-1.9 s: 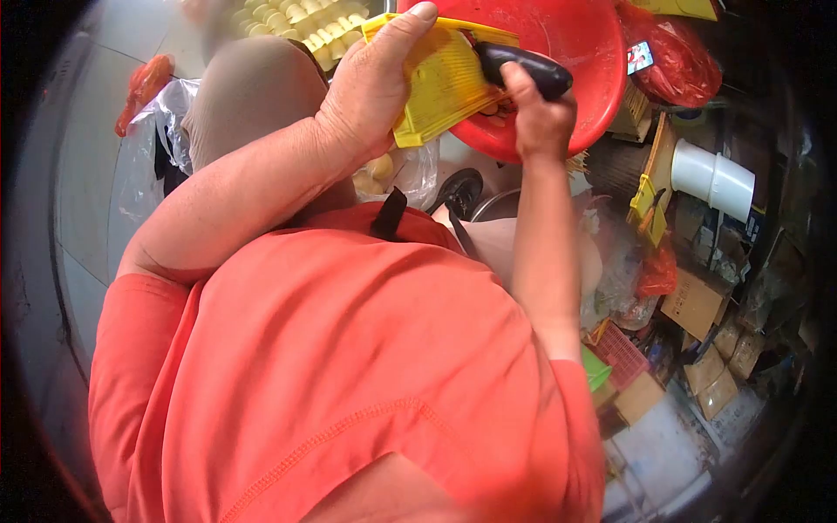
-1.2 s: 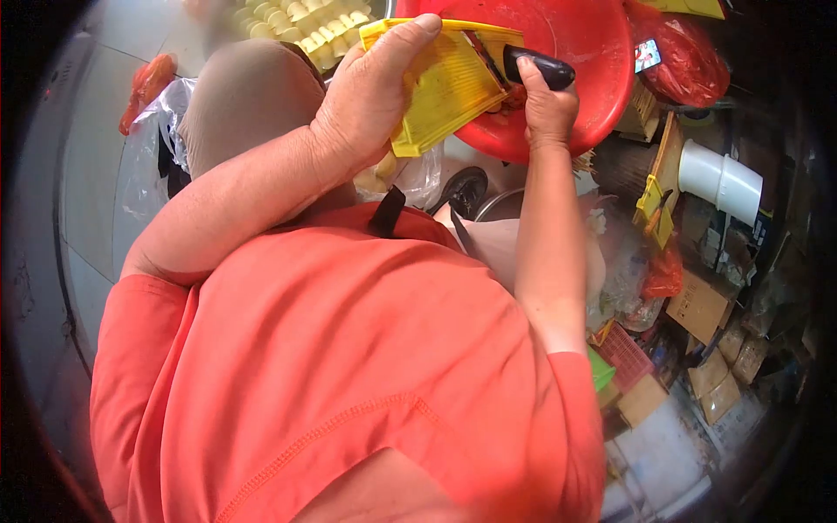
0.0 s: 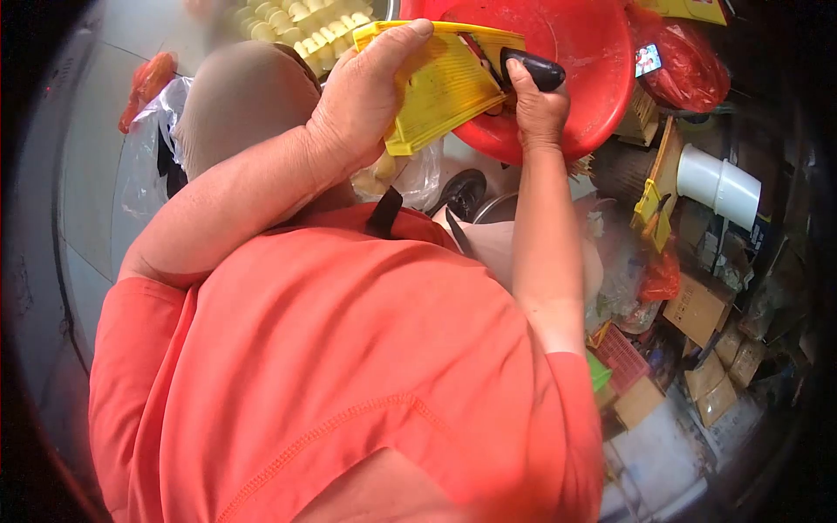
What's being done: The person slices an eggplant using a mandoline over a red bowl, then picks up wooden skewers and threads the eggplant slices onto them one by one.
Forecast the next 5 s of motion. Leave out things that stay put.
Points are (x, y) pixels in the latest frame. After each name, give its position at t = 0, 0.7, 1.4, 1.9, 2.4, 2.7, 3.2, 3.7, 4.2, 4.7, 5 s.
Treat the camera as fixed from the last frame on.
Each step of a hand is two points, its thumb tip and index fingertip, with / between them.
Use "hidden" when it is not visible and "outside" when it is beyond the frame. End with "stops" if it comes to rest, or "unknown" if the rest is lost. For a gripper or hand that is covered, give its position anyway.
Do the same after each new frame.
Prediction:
dark purple eggplant: (532, 71) (512, 76) (525, 71) (528, 70) (510, 71) (528, 72) (511, 70) (526, 72) stops
left hand: (417, 27)/(444, 42) (426, 18)/outside (411, 24)/(424, 15) (412, 24)/(426, 15) (407, 23)/(423, 14) (412, 24)/(425, 16) (407, 21)/(424, 14) (413, 21)/(429, 13) (417, 18)/(435, 12) stops
right hand: (503, 68)/(520, 65) (508, 73)/(521, 63) (510, 61)/(525, 58) (515, 61)/(528, 59) (494, 69)/(511, 61) (511, 62)/(522, 59) (492, 68)/(509, 59) (516, 64)/(531, 62) (522, 67)/(535, 64) (512, 67)/(528, 60) (509, 73)/(527, 66)

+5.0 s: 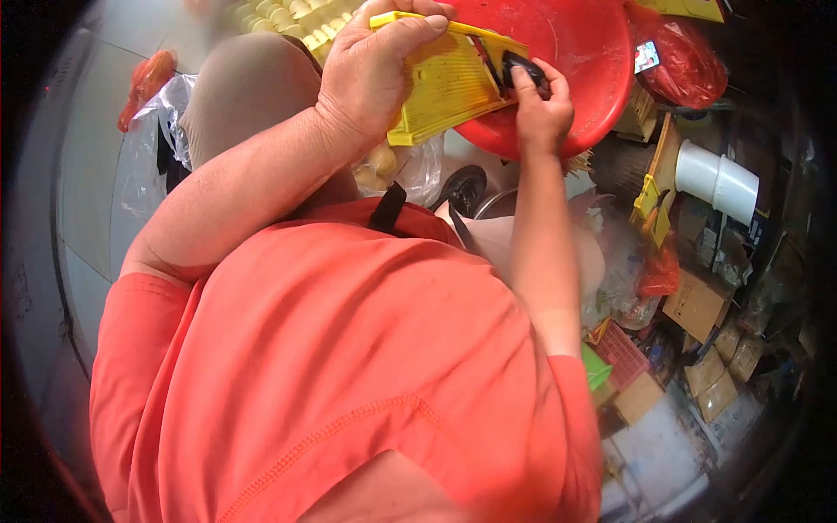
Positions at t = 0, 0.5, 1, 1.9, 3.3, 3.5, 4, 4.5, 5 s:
dark purple eggplant: (524, 72) (525, 72) (499, 70) (517, 74) (518, 71) (479, 70) (473, 70) (508, 69) (507, 68)
right hand: (511, 68)/(529, 62) (512, 68)/(529, 61) (486, 79)/(512, 64) (523, 70)/(530, 64) (514, 69)/(522, 66) (491, 73)/(503, 63) (481, 78)/(496, 69) (499, 67)/(507, 60) (517, 62)/(518, 64)

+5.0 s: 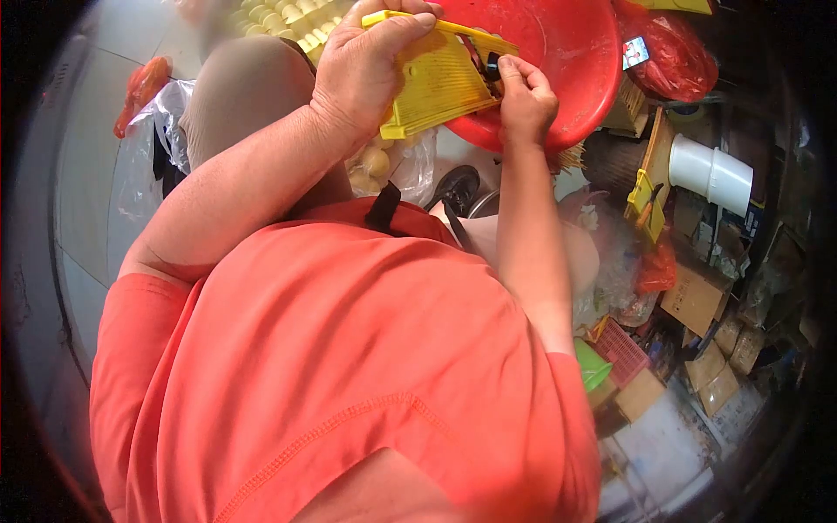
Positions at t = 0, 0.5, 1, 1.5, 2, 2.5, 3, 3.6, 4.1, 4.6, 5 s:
yellow mandoline slicer: (439, 71) (437, 72) (436, 76) (442, 72) (478, 49) (610, 123) (638, 202) (654, 165) (646, 159) (654, 165) (654, 165)
dark purple eggplant: (494, 65) (481, 72) (452, 78) (501, 79) (646, 179) hidden hidden hidden hidden hidden hidden
left hand: (419, 18)/(431, 13) (418, 21)/(429, 14) (418, 23)/(430, 14) (419, 20)/(434, 12) outside (678, 137)/(691, 112) (657, 345)/(708, 313) unknown
right hand: (504, 59)/(505, 62) (491, 65)/(497, 69) (472, 73)/(479, 73) (505, 70)/(507, 72) (656, 192)/(654, 181) (627, 270)/(611, 239) (629, 284)/(628, 256) (651, 198)/(647, 198) (644, 192)/(642, 194) (660, 198)/(658, 196) (589, 143)/(593, 135)

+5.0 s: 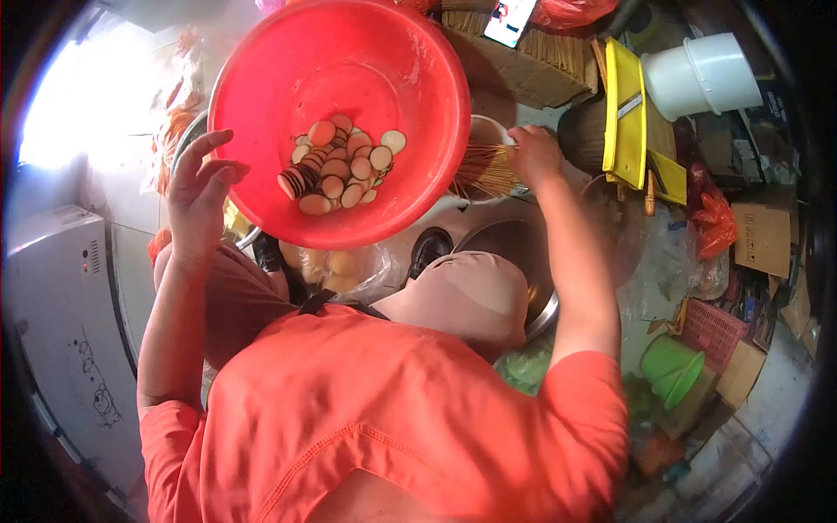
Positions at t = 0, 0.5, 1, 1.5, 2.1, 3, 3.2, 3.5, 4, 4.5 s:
bunch of wooden skewers: (487, 167) (492, 170) (525, 180) (430, 334) (256, 454) (286, 188) (327, 141) (313, 136) (297, 139) (293, 148)
left hand: (228, 170)/(223, 133) (229, 186)/(228, 154) (232, 246)/(232, 213) (381, 405)/(389, 339) (300, 423)/(317, 406) (201, 168)/(205, 153) (264, 166)/(264, 145) (293, 182)/(299, 160) (315, 160)/(314, 144) (309, 163)/(312, 146)
right hand: (512, 146)/(514, 134) (513, 153)/(514, 152) (567, 193)/(568, 190) (523, 365)/(502, 354) (434, 399)/(382, 368) (360, 182)/(359, 167) (373, 149)/(373, 140) (360, 156)/(358, 149) (346, 153)/(344, 147) (343, 161)/(343, 154)

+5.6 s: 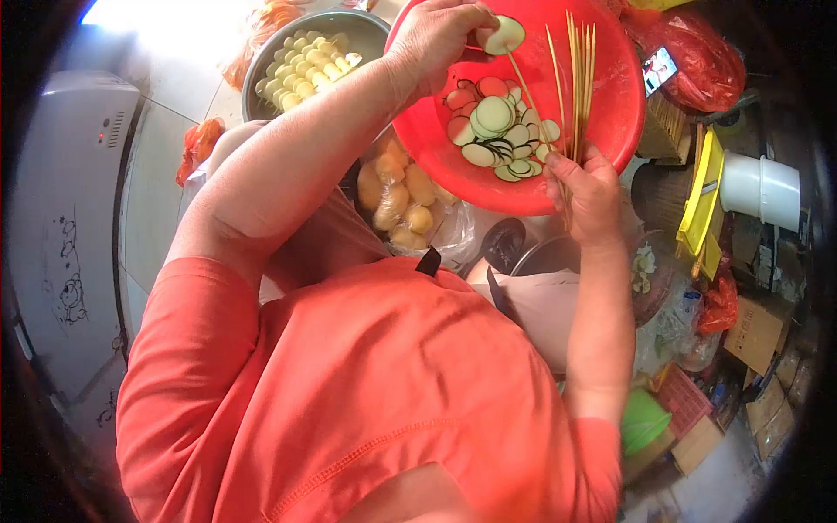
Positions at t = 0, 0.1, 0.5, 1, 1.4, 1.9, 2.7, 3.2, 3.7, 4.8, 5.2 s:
bunch of wooden skewers: (578, 105) (579, 104) (580, 103) (559, 120) (519, 155) stops
single wooden skewer: (528, 94) (527, 96) (537, 105) (526, 89) (523, 96) (528, 102) (545, 106) (528, 97) (533, 96) (545, 95) (537, 101)
round eggplant slice: (502, 35) (505, 42) (525, 68) (509, 48) (513, 63) (517, 61) (555, 132) (553, 149) (553, 148) (557, 135) (553, 145)
round eggplant slice: hidden hidden hidden hidden hidden hidden (495, 114) (490, 73) (480, 18) (547, 102) (540, 111)
round eggplant slice: hidden hidden hidden hidden hidden hidden hidden hidden hidden (495, 112) (507, 51)
left hand: (486, 15)/(486, 16) (489, 21)/(491, 22) (511, 45)/(513, 49) (496, 25)/(498, 28) (505, 44)/(507, 46) (507, 47)/(508, 47) (488, 108)/(480, 97) outside outside (496, 100)/(487, 89) (491, 48)/(494, 45)

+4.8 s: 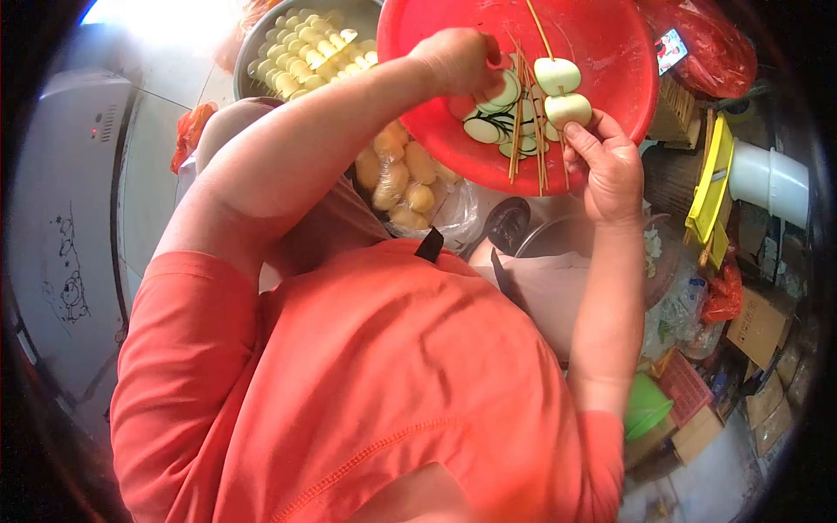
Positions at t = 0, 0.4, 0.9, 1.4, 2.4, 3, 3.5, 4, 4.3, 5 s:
round eggplant slice: (568, 111) (564, 121) (561, 125) (558, 129) (571, 117) (559, 125) (560, 131) (576, 116) (575, 116) (569, 118)
round eggplant slice: (557, 76) (549, 85) (547, 88) (545, 91) (561, 83) (545, 90) (547, 96) (565, 82) (564, 82) (556, 85)
round eggplant slice: (500, 86) (512, 22) hidden hidden (551, 51) (535, 55) (537, 61) (558, 53) (556, 53) (547, 54)
round eggplant slice: hidden (503, 86) (503, 86) (503, 86) (508, 90) hidden hidden (546, 26) (544, 25) (535, 28)
left hand: (501, 73)/(491, 62) (495, 18)/(498, 15) outside outside (504, 77)/(496, 66) outside outside (508, 25)/(508, 32) (493, 140)/(486, 116) (498, 152)/(509, 133)
right hand: (569, 125)/(567, 113) (568, 133)/(566, 120) (565, 139)/(564, 124) (560, 141)/(559, 125) (573, 131)/(572, 117) (561, 139)/(560, 124) (560, 143)/(559, 126) (576, 131)/(574, 116) stops

